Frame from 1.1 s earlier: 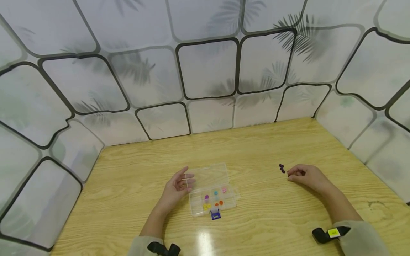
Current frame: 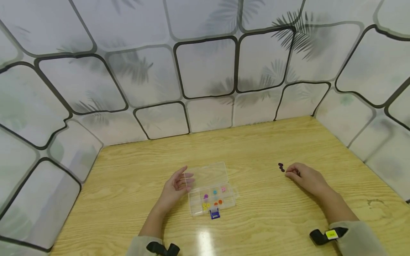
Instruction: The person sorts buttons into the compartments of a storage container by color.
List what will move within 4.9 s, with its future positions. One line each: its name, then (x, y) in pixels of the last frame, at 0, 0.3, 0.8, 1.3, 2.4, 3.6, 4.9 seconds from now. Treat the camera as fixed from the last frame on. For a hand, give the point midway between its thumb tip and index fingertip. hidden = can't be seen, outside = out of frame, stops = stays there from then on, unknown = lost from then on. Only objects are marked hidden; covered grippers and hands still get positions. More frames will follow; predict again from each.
dark purple button: hidden (284, 168) (272, 171) (250, 178) (227, 204) stops
right hand: (285, 173) (284, 169) (272, 173) (250, 180) (227, 197) (256, 182) (288, 167)

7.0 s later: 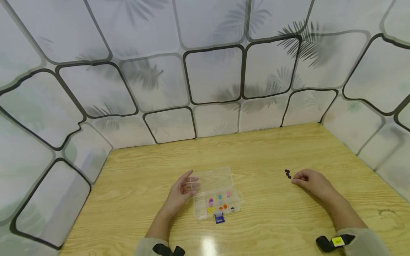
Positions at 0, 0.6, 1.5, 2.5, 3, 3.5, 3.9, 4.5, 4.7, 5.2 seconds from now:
dark purple button: hidden hidden hidden (288, 173) (269, 178) (249, 183) (234, 194) (233, 204) stops
right hand: (292, 180) (294, 177) (293, 179) (287, 176) (269, 180) (249, 186) (235, 194) (233, 197) (234, 195) (245, 183)

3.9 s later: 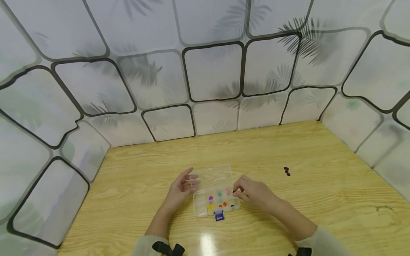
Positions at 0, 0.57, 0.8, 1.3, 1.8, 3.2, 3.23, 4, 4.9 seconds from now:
dark purple button: (234, 192) (233, 202) stops
dark purple button: (287, 169) (287, 169) (287, 169) (287, 169) hidden hidden hidden (286, 169) (272, 173)
right hand: (234, 192) (233, 195) (234, 193) (244, 181) (269, 164) (285, 168) (285, 168) (287, 166) (271, 174)

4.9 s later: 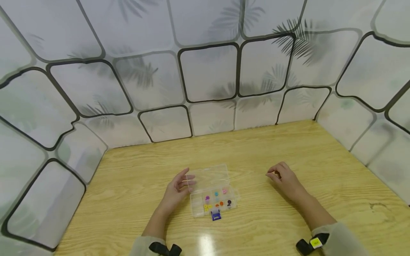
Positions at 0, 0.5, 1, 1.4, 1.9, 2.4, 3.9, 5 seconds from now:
dark purple button: (268, 173) (251, 179) (235, 190) (232, 193) (228, 203) stops
right hand: (267, 174) (250, 181) (235, 191) (231, 195) (230, 194) (238, 185) (284, 164) (283, 172)

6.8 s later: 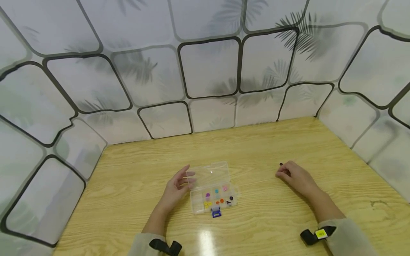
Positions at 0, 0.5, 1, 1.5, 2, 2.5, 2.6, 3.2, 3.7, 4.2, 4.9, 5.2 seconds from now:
dark purple button: (277, 173) (272, 173) (258, 178) (238, 187) (232, 195) (233, 201) stops
right hand: (277, 173) (272, 174) (258, 180) (239, 188) (232, 196) (232, 194) (233, 192) (245, 181) (255, 173) (271, 166) (281, 164) (281, 166)

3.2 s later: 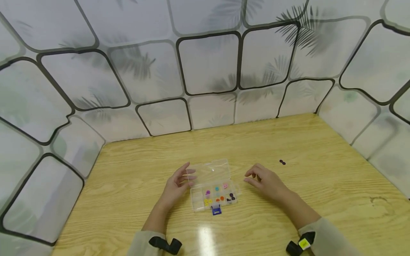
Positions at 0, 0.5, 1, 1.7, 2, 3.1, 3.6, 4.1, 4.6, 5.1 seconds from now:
dark purple button: (284, 163) (284, 163) (284, 163) (284, 163) (284, 163) hidden hidden (278, 162) (268, 166) (257, 172)
right hand: (245, 178) (255, 170) (271, 163) (281, 162) (281, 163) (282, 164) (281, 165) (280, 163) (269, 166) (257, 174)

